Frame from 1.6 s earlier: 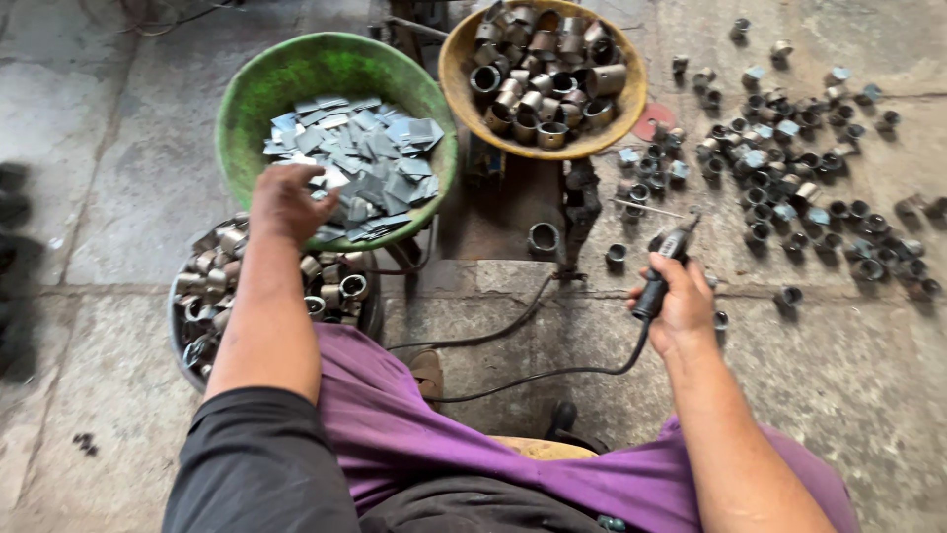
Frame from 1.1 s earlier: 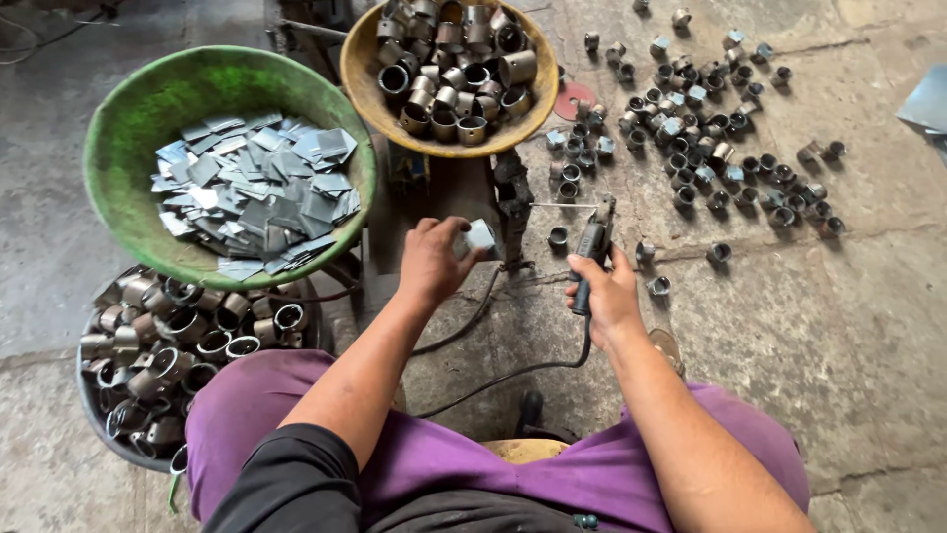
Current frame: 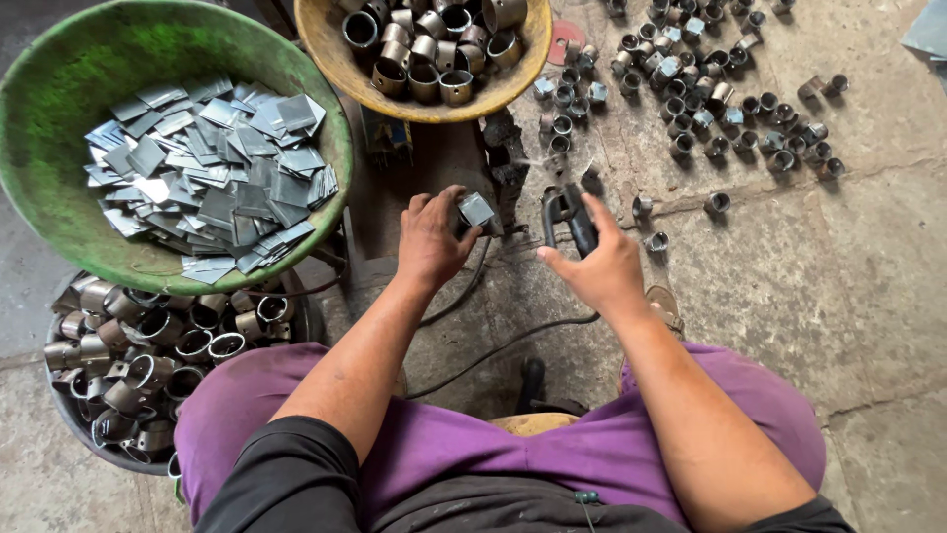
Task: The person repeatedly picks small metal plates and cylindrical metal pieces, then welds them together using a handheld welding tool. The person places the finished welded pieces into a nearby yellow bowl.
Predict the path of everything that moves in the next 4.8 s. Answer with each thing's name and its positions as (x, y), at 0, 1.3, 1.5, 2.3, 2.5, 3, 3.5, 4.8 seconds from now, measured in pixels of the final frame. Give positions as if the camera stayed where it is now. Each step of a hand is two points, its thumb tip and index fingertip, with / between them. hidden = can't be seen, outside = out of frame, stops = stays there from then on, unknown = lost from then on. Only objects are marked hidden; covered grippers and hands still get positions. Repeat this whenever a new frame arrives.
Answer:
black welding electrode holder: (574, 219) (576, 265) (575, 267) (569, 267) (568, 267) (566, 263) (629, 224) (517, 293)
left hand: (478, 234)/(462, 189) (476, 227)/(469, 212) (476, 228)/(468, 213) (476, 234)/(469, 217) (476, 234)/(470, 217) (457, 231)/(452, 209) (396, 150)/(359, 98) (373, 146)/(336, 103)
right hand: (541, 252)/(587, 200) (549, 309)/(581, 237) (548, 310)/(579, 239) (543, 313)/(574, 240) (544, 313)/(575, 241) (545, 309)/(574, 242) (587, 253)/(641, 203) (522, 317)/(523, 277)

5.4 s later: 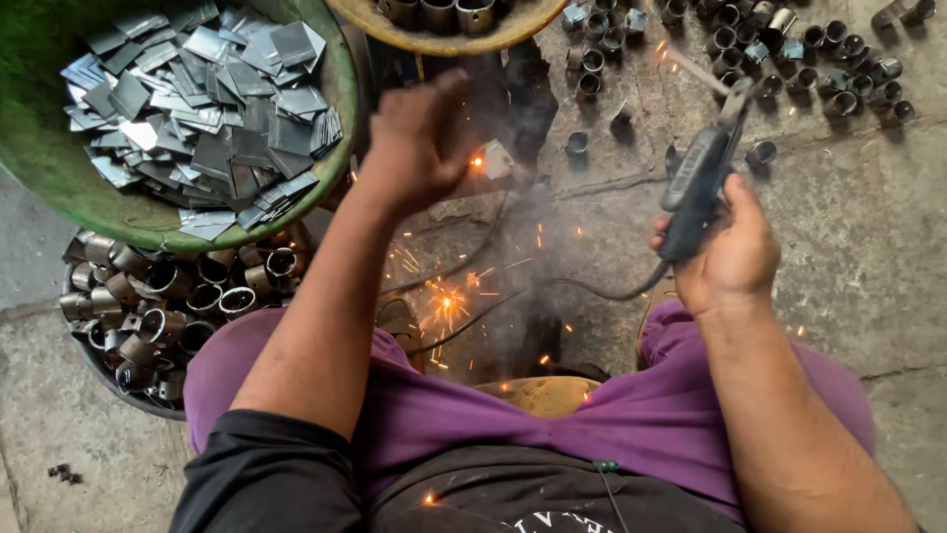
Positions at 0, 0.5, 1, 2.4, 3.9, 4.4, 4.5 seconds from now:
black welding electrode holder: (698, 181) (702, 196) (741, 196) (709, 182) (731, 270) (721, 233) (721, 216)
small square metal plate: (493, 158) (497, 150) (495, 131) hidden hidden hidden hidden
short metal cylinder: hidden (488, 163) (481, 142) hidden hidden hidden hidden
short metal cylinder: hidden hidden hidden (521, 45) hidden hidden (592, 253)
left hand: (460, 151)/(456, 71) (493, 169)/(507, 92) (506, 163)/(495, 78) (526, 67)/(509, 50) (537, 256)/(539, 250) (581, 275)/(592, 263) (586, 252)/(601, 235)
right hand: (739, 176)/(696, 169) (733, 189)/(708, 171) (771, 195)/(748, 167) (726, 178)/(725, 149) (756, 275)/(734, 246) (746, 238)/(729, 202) (746, 219)/(732, 182)

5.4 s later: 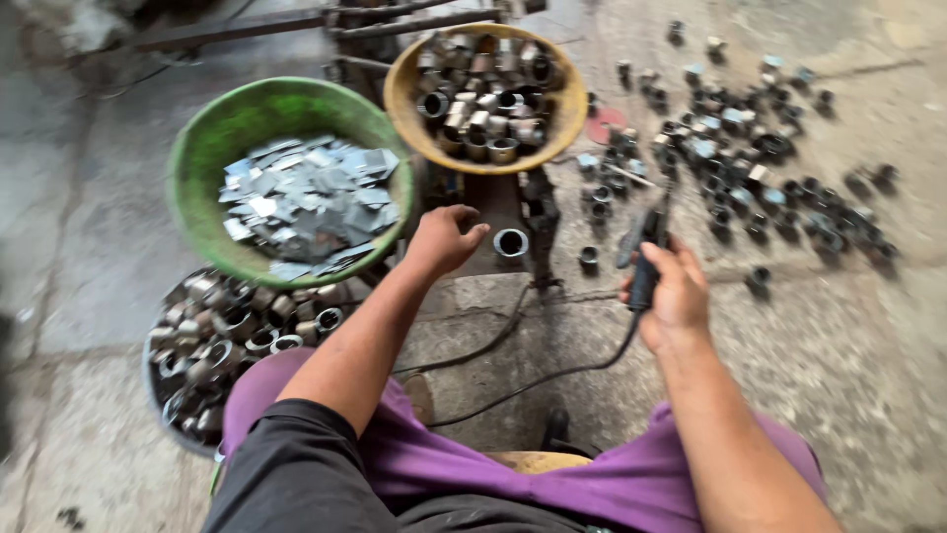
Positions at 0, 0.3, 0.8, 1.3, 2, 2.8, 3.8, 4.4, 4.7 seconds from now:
black welding electrode holder: (647, 259) (640, 258) (628, 262) (634, 262) (628, 264) (635, 268) (604, 281) (576, 296) (573, 294)
small square metal plate: hidden hidden hidden (390, 215) (514, 240) stops
left hand: (482, 229)/(470, 215) (346, 218)/(345, 201) (350, 249)/(366, 216) (387, 240)/(375, 198) (516, 259)/(502, 225) (515, 264)/(498, 221) (504, 259)/(499, 244) stops
right hand: (650, 247)/(655, 231) (640, 254)/(645, 240) (628, 258)/(636, 244) (635, 258)/(642, 240) (629, 263)/(636, 243) (632, 259)/(633, 246) (568, 303)/(617, 255) (550, 330)/(584, 277) (547, 331)/(583, 278)

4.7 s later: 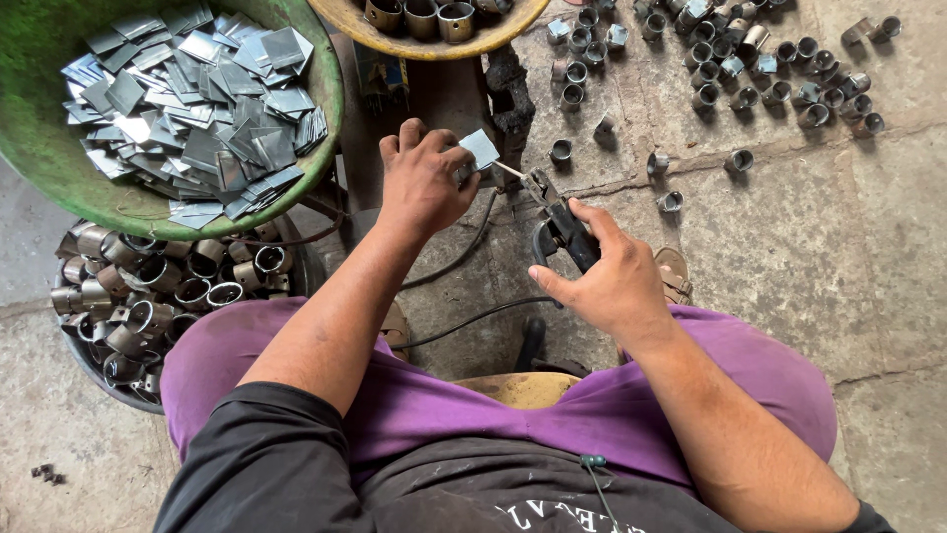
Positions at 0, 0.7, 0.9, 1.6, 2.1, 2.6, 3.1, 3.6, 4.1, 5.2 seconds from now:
black welding electrode holder: (564, 227) (562, 226) (561, 225) (618, 192) (617, 196) (632, 206) (578, 211) (568, 210) stops
short metal cylinder: (465, 167) hidden hidden (463, 168) (473, 162) (483, 157) (468, 159) stops
left hand: (472, 178)/(465, 164) (467, 181)/(465, 162) (466, 192)/(462, 156) (466, 177)/(464, 166) (486, 164)/(432, 102) (472, 175)/(488, 95) (429, 119)/(423, 14) (427, 94)/(414, 9) stops
right hand: (534, 273)/(575, 204) (529, 272)/(569, 202) (529, 272)/(572, 202) (579, 227)/(634, 171) (576, 227)/(631, 172) (593, 232)/(643, 182) (544, 245)/(588, 192) (536, 246)/(577, 193) (534, 245)/(573, 194) (541, 240)/(574, 189)

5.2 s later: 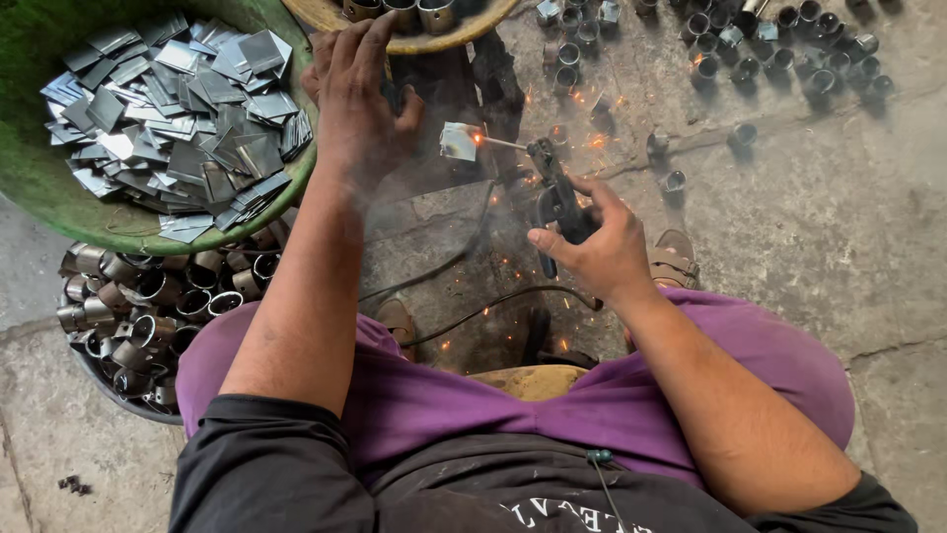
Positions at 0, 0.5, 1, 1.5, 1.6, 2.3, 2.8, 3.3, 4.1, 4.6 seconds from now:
black welding electrode holder: (559, 200) (564, 199) (663, 178) (702, 179) (726, 175) (782, 158) (745, 150) (736, 149) (690, 160) (665, 171)
small square metal plate: (460, 141) (460, 141) (460, 141) (509, 154) (521, 186) outside hidden hidden hidden hidden
short metal cylinder: hidden hidden hidden hidden hidden hidden hidden outside (493, 141) (479, 158)
left hand: (409, 96)/(389, 12) (409, 93)/(392, 17) (492, 182)/(470, 86) (496, 185)/(506, 96) (507, 209)/(528, 127) outside outside outside (469, 149)/(459, 111) (472, 143)/(471, 128)
right hand: (534, 235)/(567, 180) (545, 227)/(570, 179) (657, 167)/(671, 143) (709, 164)/(716, 135) (740, 163)/(742, 133) (815, 140)/(797, 124) (767, 129)/(757, 121) (759, 128)/(750, 115) (687, 139)/(697, 118) (659, 150)/(674, 129)

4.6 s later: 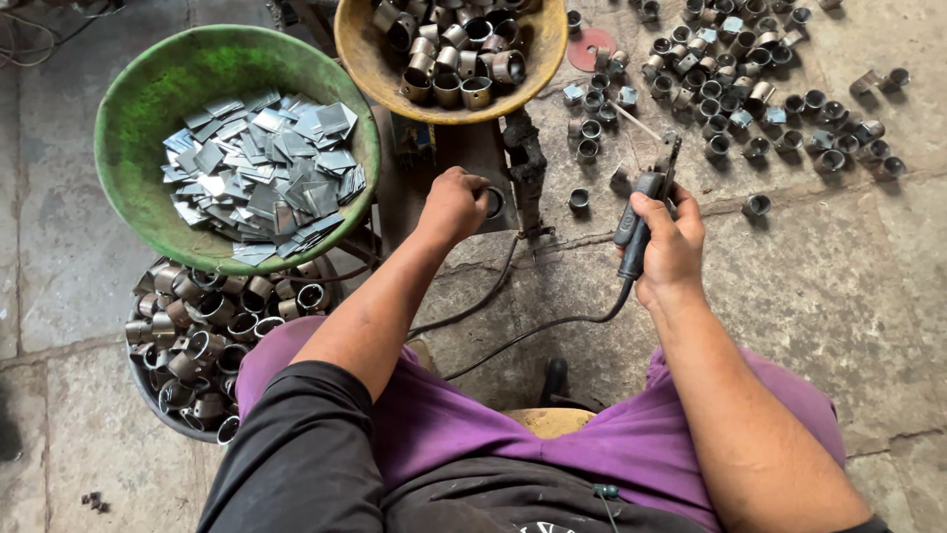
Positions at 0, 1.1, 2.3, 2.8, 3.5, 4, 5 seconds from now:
black welding electrode holder: (647, 215) (631, 223) (630, 226) (622, 225) (615, 228) (587, 238) (546, 266)
short metal cylinder: (488, 201) (483, 214) (483, 214) (483, 214) (478, 209) (473, 212) (469, 217)
small square metal plate: hidden hidden (300, 180) (506, 205) (488, 200) stops
left hand: (486, 195)/(486, 184) (322, 225)/(323, 199) (318, 193)/(299, 142) (505, 220)/(492, 198) (489, 224)/(475, 180) (484, 224)/(471, 182) (480, 232)/(470, 210)
right hand: (638, 196)/(653, 182) (618, 206)/(636, 187) (619, 213)/(635, 195) (608, 218)/(628, 196) (600, 224)/(620, 199) (554, 264)/(600, 213) (523, 302)/(555, 244)

